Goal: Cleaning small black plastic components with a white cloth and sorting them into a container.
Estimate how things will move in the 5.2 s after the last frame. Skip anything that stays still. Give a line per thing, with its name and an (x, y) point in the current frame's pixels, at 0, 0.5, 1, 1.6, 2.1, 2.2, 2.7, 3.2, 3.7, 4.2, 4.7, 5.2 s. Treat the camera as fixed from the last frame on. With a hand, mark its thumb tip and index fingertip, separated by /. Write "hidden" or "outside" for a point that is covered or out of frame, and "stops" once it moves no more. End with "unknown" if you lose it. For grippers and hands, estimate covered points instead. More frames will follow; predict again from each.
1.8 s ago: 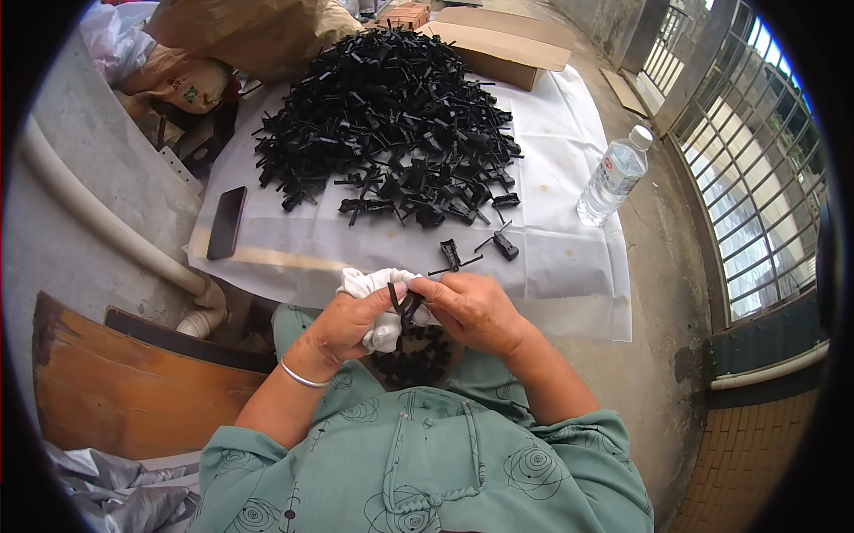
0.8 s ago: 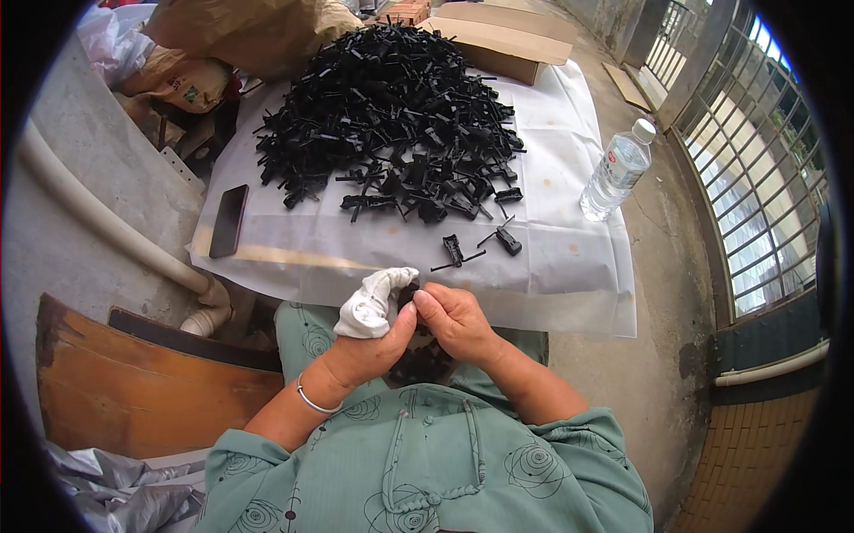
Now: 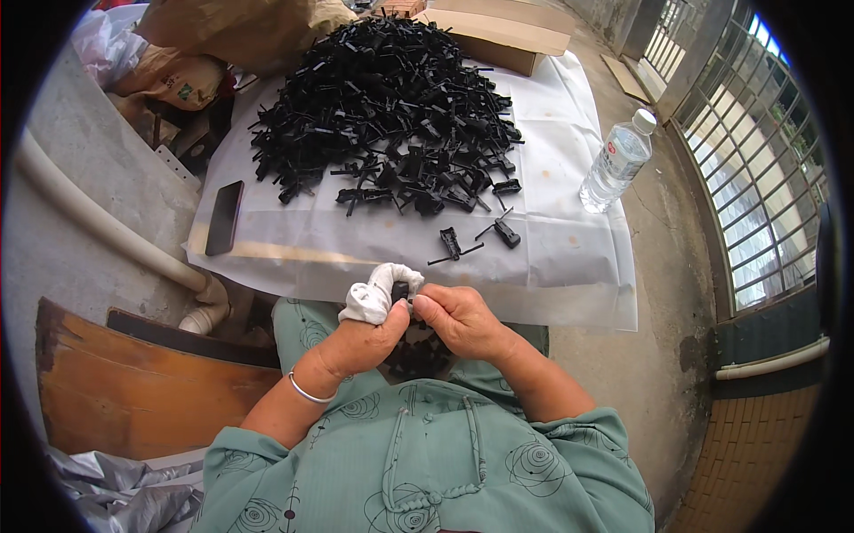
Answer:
small black plastic component: (450, 243) (450, 243) (415, 271) (412, 293) (395, 276) (402, 285) (414, 293) hidden hidden hidden hidden hidden
small black plastic component: (506, 233) (506, 233) (506, 233) (506, 233) (506, 233) (506, 233) (506, 233) (492, 238) (427, 285) (412, 294) (390, 271) (403, 289)
left hand: (405, 303)/(414, 279) (400, 309)/(404, 273) (416, 277)/(412, 253) (414, 299)/(418, 272) (401, 288)/(401, 257) (408, 302)/(414, 269) (416, 306)/(423, 284) (398, 276)/(404, 264) (418, 297)/(424, 275) (415, 298)/(420, 276) (401, 285)/(399, 257) (402, 297)/(415, 269)
right hand: (416, 300)/(423, 310) (450, 276)/(460, 268) (436, 294)/(443, 291) (419, 291)/(423, 306) (426, 308)/(422, 294) (424, 305)/(425, 295) (420, 299)/(428, 312) (495, 252)/(501, 232) (425, 298)/(440, 292) (422, 295)/(427, 309) (427, 298)/(423, 289) (429, 324)/(430, 320)

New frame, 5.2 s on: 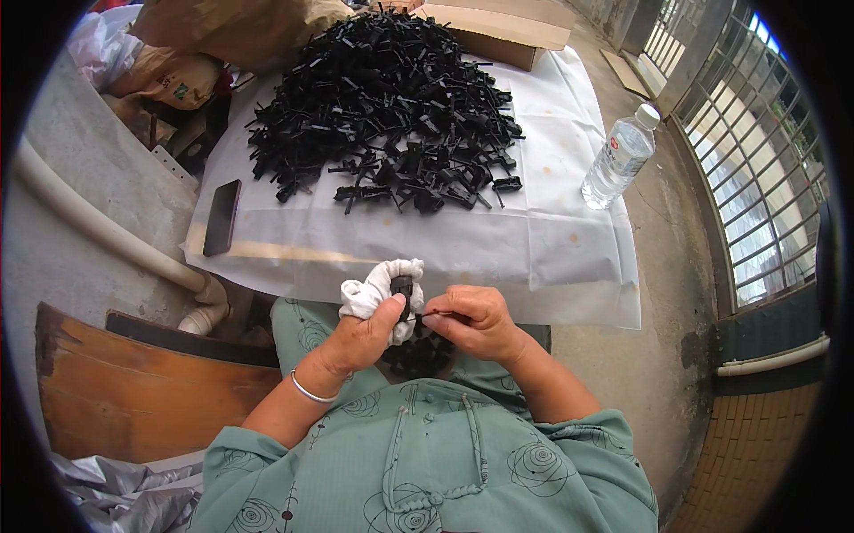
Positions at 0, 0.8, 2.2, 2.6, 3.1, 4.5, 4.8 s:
small black plastic component: hidden (462, 201) (422, 284) (407, 291) (406, 292) (400, 302) hidden
left hand: (401, 297)/(414, 268) (405, 312)/(412, 279) (414, 306)/(418, 277) (409, 303)/(410, 278) (408, 305)/(409, 279) (401, 315)/(408, 287) (396, 287)/(402, 271)
right hand: (429, 324)/(430, 320) (445, 235)/(456, 237) (421, 288)/(434, 297) (413, 293)/(417, 310) (412, 290)/(415, 314) (416, 277)/(426, 282) (434, 212)/(445, 221)

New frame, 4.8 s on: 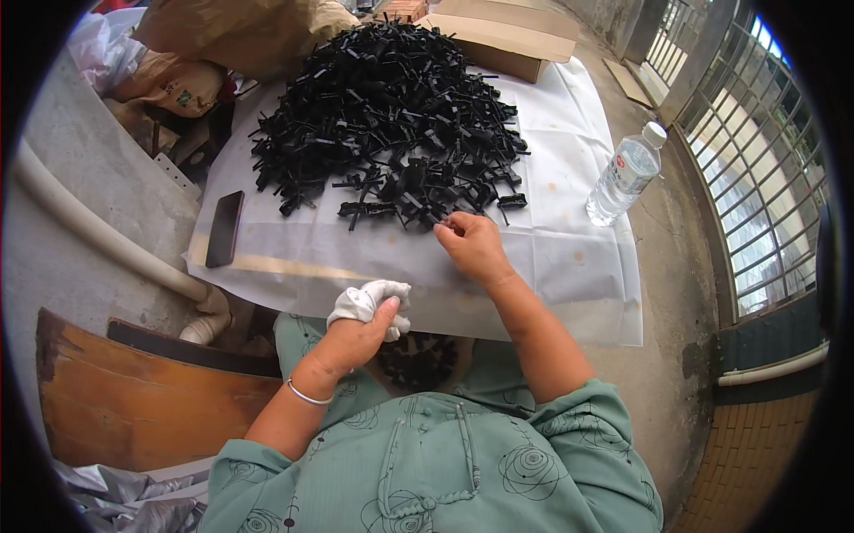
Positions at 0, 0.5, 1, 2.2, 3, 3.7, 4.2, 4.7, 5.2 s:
small black plastic component: (430, 219) (406, 284) (411, 301) (397, 299) (412, 321) hidden hidden hidden hidden
small black plastic component: hidden hidden hidden (463, 213) (463, 213) (449, 274) (427, 303) (414, 301) (402, 307)
small black plastic component: hidden hidden hidden hidden hidden (425, 259) (379, 268) stops
left hand: (399, 305)/(405, 288) (404, 287)/(407, 273) (408, 314)/(408, 286) (402, 310)/(410, 285) (411, 332)/(417, 304) (408, 278)/(428, 278) (404, 283)/(425, 285) (412, 311)/(413, 288) (405, 317)/(403, 291)
right hand: (436, 229)/(447, 237) (416, 313)/(427, 305) (419, 306)/(427, 317) (430, 338)/(437, 328) (425, 305)/(433, 309) (459, 281)/(462, 261) (448, 305)/(434, 283) (415, 318)/(428, 308) (410, 308)/(416, 319)

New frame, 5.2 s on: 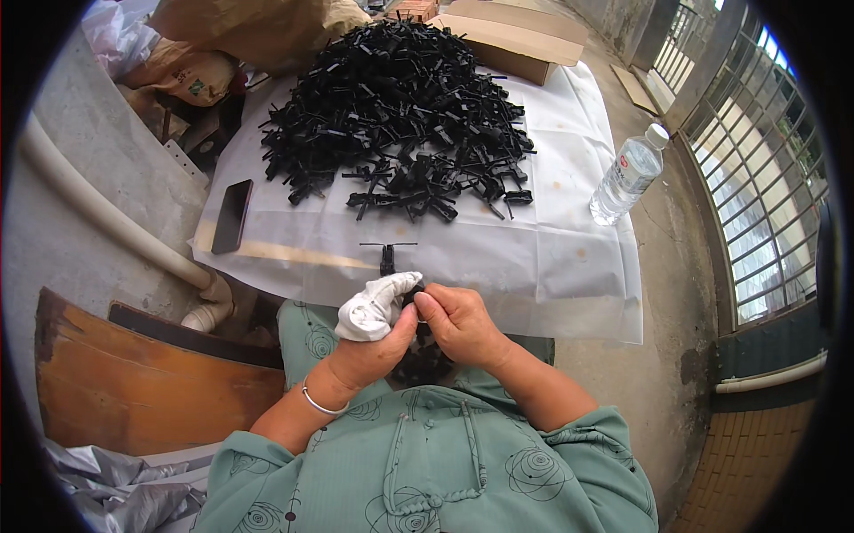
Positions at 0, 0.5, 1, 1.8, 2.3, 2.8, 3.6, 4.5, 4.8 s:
small black plastic component: (411, 294) (395, 282) (401, 300) hidden hidden hidden hidden hidden hidden
small black plastic component: (387, 259) (387, 259) (387, 259) (384, 258) (398, 299) (402, 284) (403, 296) (400, 297) (409, 303)
left hand: (412, 306)/(411, 281) (402, 294)/(396, 268) (406, 314)/(418, 291) (357, 303)/(357, 287) (384, 312)/(399, 270) (394, 295)/(397, 270) (406, 307)/(405, 276) (408, 311)/(413, 285) (413, 319)/(418, 297)
right hand: (417, 298)/(423, 309) (415, 301)/(414, 301) (416, 307)/(422, 301) (376, 268)/(399, 257) (402, 314)/(415, 296) (391, 330)/(392, 306) (406, 299)/(415, 310) (418, 307)/(428, 314) (412, 309)/(420, 321)

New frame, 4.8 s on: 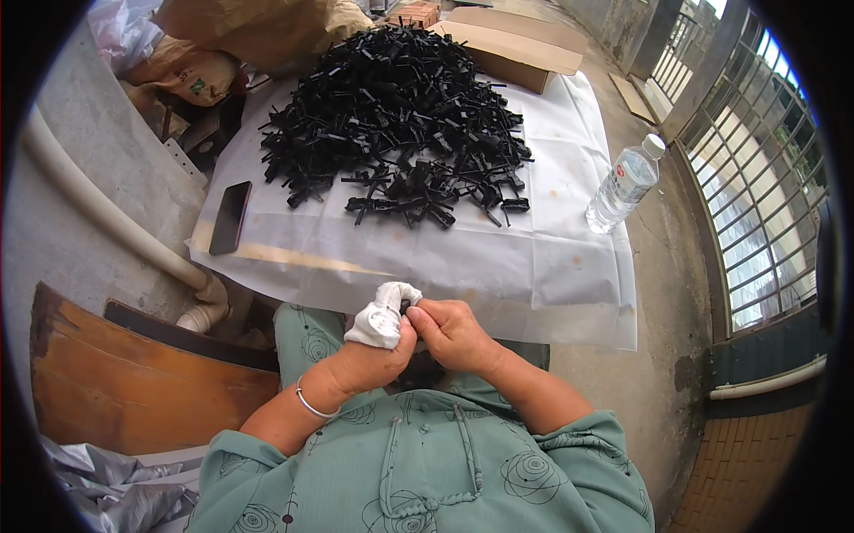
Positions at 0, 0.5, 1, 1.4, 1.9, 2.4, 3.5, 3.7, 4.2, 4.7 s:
small black plastic component: (406, 306) (390, 293) (387, 296) (394, 296) hidden hidden hidden hidden hidden hidden
small black plastic component: hidden hidden (470, 236) (474, 237) (434, 302) (413, 296) (389, 284) (404, 296) (394, 300) (408, 306)
small black plastic component: hidden hidden (442, 233) (478, 216) stops
left hand: (409, 322)/(414, 301) (395, 304)/(409, 277) (398, 303)/(403, 289) (400, 306)/(413, 277) (415, 319)/(423, 288) (408, 314)/(411, 289) (401, 295)/(398, 265) (410, 311)/(413, 276) (402, 313)/(411, 288) (414, 323)/(422, 301)
right hand: (408, 312)/(416, 324) (456, 225)/(474, 226) (468, 240)/(488, 246) (475, 235)/(488, 243) (419, 324)/(435, 313) (417, 298)/(427, 308) (430, 315)/(426, 305) (422, 320)/(421, 307) (418, 313)/(427, 320) (419, 310)/(424, 327)

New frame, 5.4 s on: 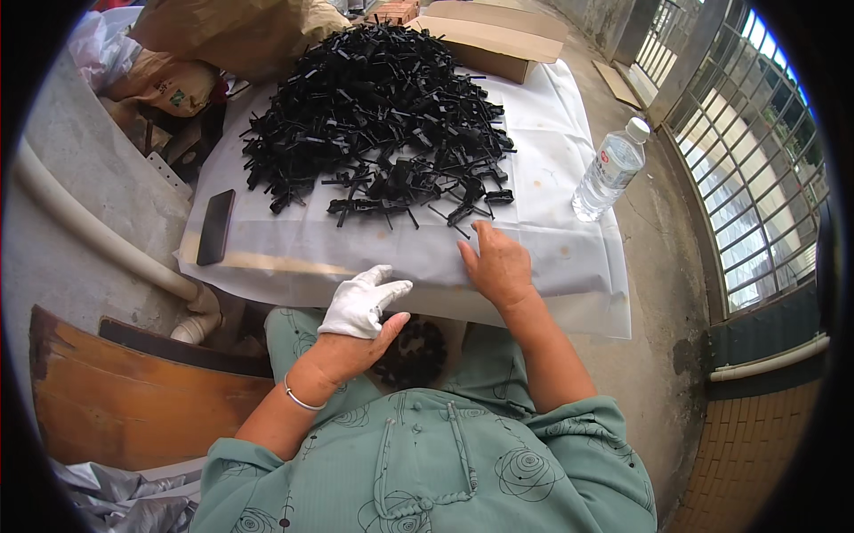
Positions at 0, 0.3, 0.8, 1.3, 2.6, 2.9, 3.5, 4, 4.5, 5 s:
small black plastic component: (460, 212) (398, 263) (400, 292) (384, 285) (381, 299) hidden hidden hidden hidden hidden
small black plastic component: hidden (394, 207) (394, 207) (394, 207) (394, 207) (395, 205) (400, 225) (400, 269) (393, 285) (367, 274)
left hand: (399, 313)/(406, 283) (404, 276)/(402, 245) (403, 307)/(403, 284) (393, 298)/(387, 263) (387, 312)/(392, 288) (392, 311)/(390, 286) (384, 274)/(375, 256) (398, 280)/(399, 258) (398, 299)/(395, 271) (379, 284)/(376, 258)
right hand: (461, 240)/(472, 242) (431, 293)/(437, 291) (409, 294)/(418, 306) (414, 291)/(412, 292) (391, 300)/(400, 310) (418, 232)/(430, 230) (418, 246)/(430, 246) (399, 296)/(416, 293) (399, 289)/(409, 301) (406, 309)/(407, 305)

